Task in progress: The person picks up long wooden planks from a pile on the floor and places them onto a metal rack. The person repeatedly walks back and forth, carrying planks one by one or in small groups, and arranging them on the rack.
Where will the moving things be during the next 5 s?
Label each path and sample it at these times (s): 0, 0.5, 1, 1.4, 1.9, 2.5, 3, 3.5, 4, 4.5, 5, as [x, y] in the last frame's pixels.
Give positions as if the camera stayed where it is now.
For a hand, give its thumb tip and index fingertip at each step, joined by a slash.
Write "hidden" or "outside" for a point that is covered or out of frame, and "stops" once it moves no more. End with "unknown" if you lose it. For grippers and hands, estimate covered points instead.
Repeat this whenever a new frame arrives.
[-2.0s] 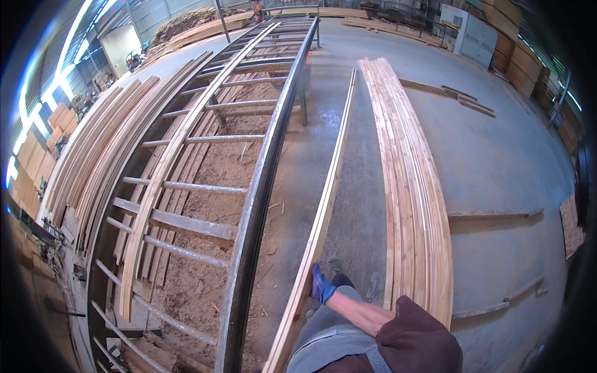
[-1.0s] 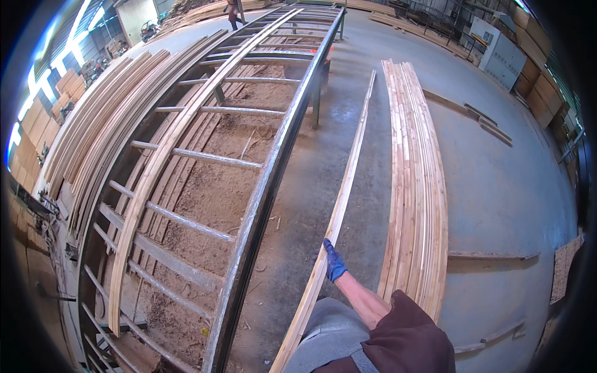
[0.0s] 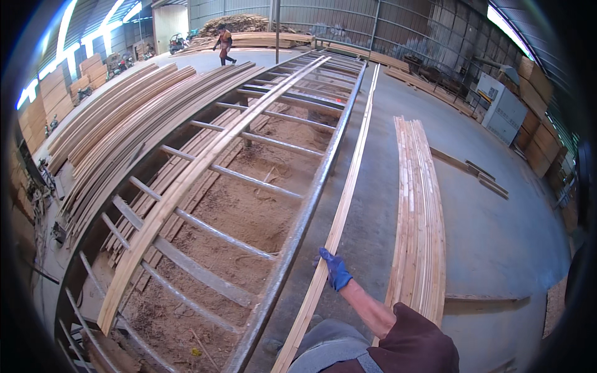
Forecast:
long wooden plank: [340, 210] [282, 198] [280, 192] [274, 189] [260, 196] [276, 197] stops
long wooden plank: [345, 210] [288, 198] [286, 192] [286, 191] [281, 199] [277, 202] [253, 253] [246, 284] [262, 226] [286, 184] [298, 178]
left hand: outside outside outside outside [168, 354]/[163, 354] [205, 356]/[202, 360] [210, 353]/[204, 353] [213, 349]/[209, 355] [209, 357]/[201, 356] outside outside
right hand: [321, 249]/[319, 255] [266, 231]/[267, 241] [261, 232]/[265, 246] [259, 230]/[267, 247] [256, 229]/[263, 244] [260, 236]/[263, 244] [267, 238]/[270, 244] [281, 243]/[275, 231] [267, 251]/[268, 249] [276, 218]/[271, 226] [291, 214]/[276, 222]

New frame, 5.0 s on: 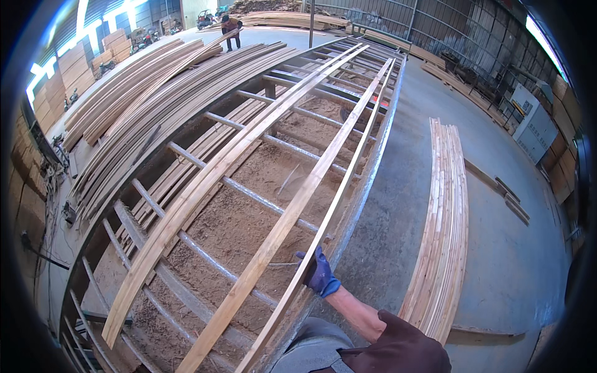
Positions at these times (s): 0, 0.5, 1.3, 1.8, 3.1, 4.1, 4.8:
long wooden plank: [306, 193] [306, 193] [306, 193] [306, 193] [306, 193] [306, 193] [301, 212]
long wooden plank: [334, 204] [313, 221] [300, 226] [257, 300] [275, 212] [208, 170] [216, 132]
left hand: outside outside outside outside outside [125, 308]/[104, 289] [183, 350]/[165, 333]
right hand: [321, 247]/[301, 253] [304, 245]/[297, 247] [290, 253]/[287, 256] [281, 263]/[278, 265] [241, 276]/[239, 268] [224, 293]/[221, 289] [245, 304]/[241, 288]

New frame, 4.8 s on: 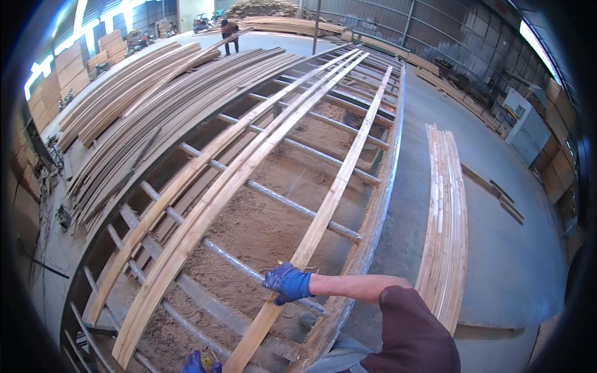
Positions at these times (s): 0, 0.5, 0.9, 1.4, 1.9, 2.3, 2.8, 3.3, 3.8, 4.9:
long wooden plank: [329, 205] [323, 235] [317, 250] [331, 231] [332, 227] [335, 220] [358, 189] [358, 195] [373, 169] [387, 125]
left hand: [217, 360]/[194, 344] outside outside outside outside outside outside outside [319, 289]/[304, 280] [346, 272]/[330, 272]
right hand: [279, 301]/[273, 286] [289, 303]/[293, 284] [294, 306]/[298, 289] [297, 308]/[301, 291] [295, 308]/[297, 291] [293, 302]/[284, 281] [324, 251]/[320, 244] [333, 255]/[332, 250] [341, 260]/[332, 247] [381, 138]/[382, 135]

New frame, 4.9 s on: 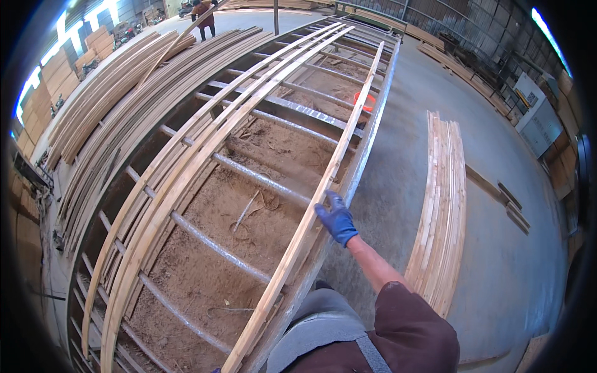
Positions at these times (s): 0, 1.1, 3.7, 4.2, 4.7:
long wooden plank: [323, 189] [310, 194] hidden [458, 159] [241, 169]
right hand: [316, 205]/[324, 193] [327, 168]/[321, 174] unknown

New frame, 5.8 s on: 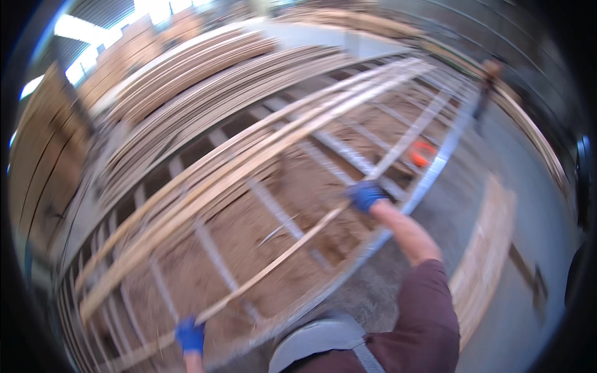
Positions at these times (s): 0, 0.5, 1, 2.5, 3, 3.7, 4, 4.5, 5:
long wooden plank: [328, 217] [276, 249] [204, 283] hidden [164, 311] stops
left hand: [201, 321]/[198, 321] [256, 265]/[252, 264] [194, 344]/[184, 339] outside outside outside outside outside outside
right hand: [355, 197]/[356, 197] [308, 248]/[295, 234] [215, 286]/[206, 277] outside outside outside outside outside outside

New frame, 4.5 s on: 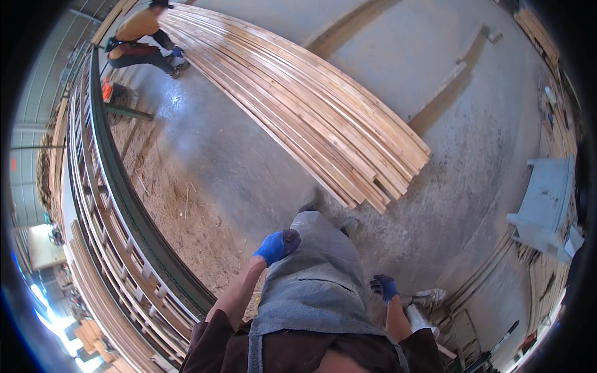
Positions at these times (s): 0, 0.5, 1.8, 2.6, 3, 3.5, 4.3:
long wooden plank: hidden hidden [265, 106] [257, 98] [170, 149] [158, 159] [113, 141]
left hand: [299, 242]/[298, 237] [321, 221]/[324, 207] [329, 208]/[330, 200] [329, 190]/[335, 192] [228, 210]/[237, 208] [280, 342]/[282, 336] [251, 345]/[252, 348]
right hand: [376, 275]/[374, 276] [383, 233]/[379, 232] [380, 203]/[378, 206] [392, 229]/[386, 232] [289, 260]/[287, 264] [197, 205]/[206, 212] [149, 165]/[153, 179]

